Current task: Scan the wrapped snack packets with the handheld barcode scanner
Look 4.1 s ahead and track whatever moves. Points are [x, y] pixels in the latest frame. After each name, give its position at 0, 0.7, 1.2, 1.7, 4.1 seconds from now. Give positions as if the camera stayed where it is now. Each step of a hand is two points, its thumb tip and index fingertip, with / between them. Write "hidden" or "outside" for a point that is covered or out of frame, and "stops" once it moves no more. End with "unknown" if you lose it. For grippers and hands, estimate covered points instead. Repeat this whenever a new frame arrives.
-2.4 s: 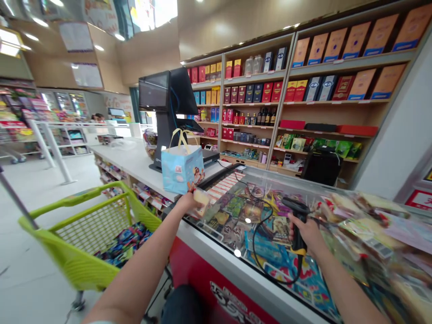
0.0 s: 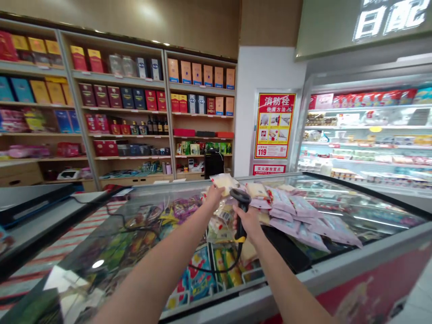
black and yellow barcode scanner: [241, 208] [257, 213] [252, 232] [244, 243] [253, 238]
clear-wrapped toast packet: [225, 184] [238, 189] [238, 189] [238, 189] hidden
left hand: [228, 186]/[223, 183] [237, 209]/[240, 206] unknown
right hand: [230, 206]/[236, 209] [246, 211]/[250, 212] [241, 232]/[244, 233] [231, 242]/[236, 240] [244, 232]/[249, 239]

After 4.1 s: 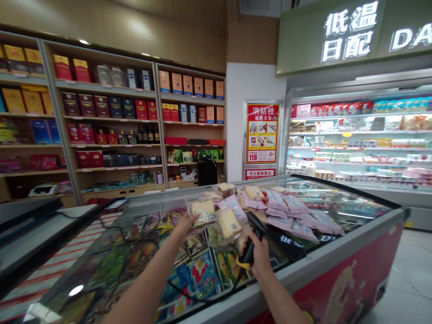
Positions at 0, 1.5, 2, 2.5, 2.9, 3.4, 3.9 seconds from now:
black and yellow barcode scanner: [254, 234] [218, 229] [208, 215] [205, 220] [206, 223] [206, 222] [192, 225]
clear-wrapped toast packet with label: hidden [183, 210] [175, 207] [176, 204] [174, 205] [174, 207] [156, 212]
right hand: [246, 229]/[250, 236] [208, 233]/[213, 232] [198, 216]/[204, 219] [195, 222]/[202, 227] [196, 224]/[203, 229] [197, 225]/[204, 230] [182, 226]/[189, 232]

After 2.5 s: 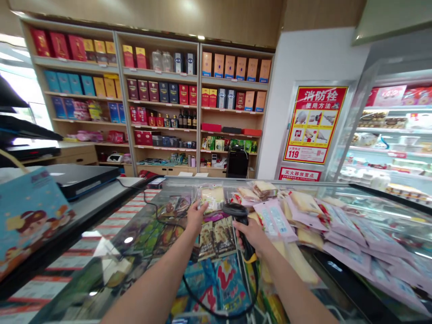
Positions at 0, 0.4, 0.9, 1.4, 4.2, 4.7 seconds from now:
black and yellow barcode scanner: [240, 222] [242, 227] [242, 225] [227, 226] [247, 215] [236, 229]
clear-wrapped toast packet with label: [211, 198] [212, 199] [212, 200] [199, 201] [114, 214] [114, 214]
clear-wrapped toast packet: hidden hidden hidden hidden [226, 213] [207, 203]
left hand: [210, 203]/[206, 201] [209, 204]/[207, 202] [209, 204]/[207, 202] [195, 203]/[192, 203] [224, 214]/[220, 211] [211, 210]/[206, 206]
right hand: [230, 223]/[237, 230] [230, 225]/[238, 233] [231, 225]/[239, 235] [216, 224]/[223, 233] [234, 216]/[239, 221] [225, 231]/[233, 234]

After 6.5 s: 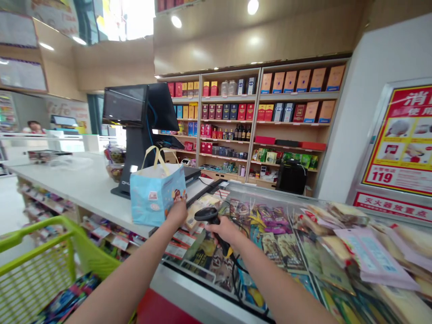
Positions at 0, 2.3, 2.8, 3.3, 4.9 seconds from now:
black and yellow barcode scanner: [212, 223] [344, 236] [341, 237] [327, 236] [266, 218]
clear-wrapped toast packet: [192, 214] [201, 218] stops
pink snack packet: [373, 255] [294, 204] [297, 205] [286, 208] [201, 205]
left hand: [184, 210]/[187, 205] [289, 206]/[286, 206] [290, 207]/[289, 208] [281, 208]/[278, 209] unknown
right hand: [204, 228]/[209, 227] [329, 233]/[338, 241] [327, 235]/[339, 247] [315, 232]/[323, 241] [254, 222]/[262, 224]

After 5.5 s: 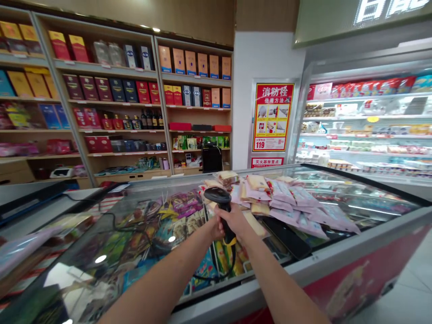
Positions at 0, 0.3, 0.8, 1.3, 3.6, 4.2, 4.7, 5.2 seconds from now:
black and yellow barcode scanner: [222, 207] [232, 205] [213, 200] [199, 212] [138, 221] [213, 201] [211, 204] [212, 206]
clear-wrapped toast packet: hidden hidden [197, 199] [181, 202] [77, 239] stops
clear-wrapped toast packet: [221, 208] [221, 208] [221, 208] [221, 208] [221, 208] [213, 212] [206, 217] [187, 206]
right hand: [212, 209]/[216, 212] [221, 208]/[225, 212] [201, 201]/[207, 205] [188, 214]/[196, 220] [121, 231]/[135, 233] [202, 203]/[208, 207] [202, 206]/[208, 211] [202, 208]/[210, 212]

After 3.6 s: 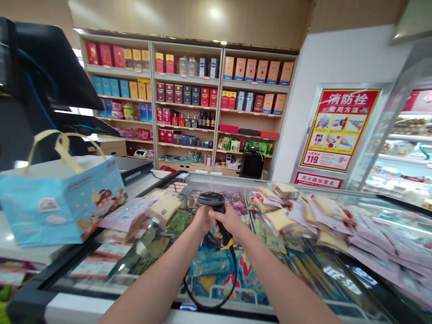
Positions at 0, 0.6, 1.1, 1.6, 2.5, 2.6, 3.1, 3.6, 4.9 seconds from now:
black and yellow barcode scanner: [216, 209] [281, 211] [277, 213] [280, 215] [274, 219] [270, 220] [207, 208] [170, 209] [286, 206]
clear-wrapped toast packet: [279, 220] [270, 222] [263, 223] [247, 206] [246, 206] [244, 206] [181, 197] [144, 205] [143, 201]
right hand: [205, 213]/[213, 218] [272, 209]/[274, 215] [268, 211]/[272, 219] [270, 215]/[276, 221] [265, 219]/[271, 225] [261, 218]/[267, 225] [196, 210]/[203, 214] [156, 211]/[166, 213] [276, 203]/[279, 210]

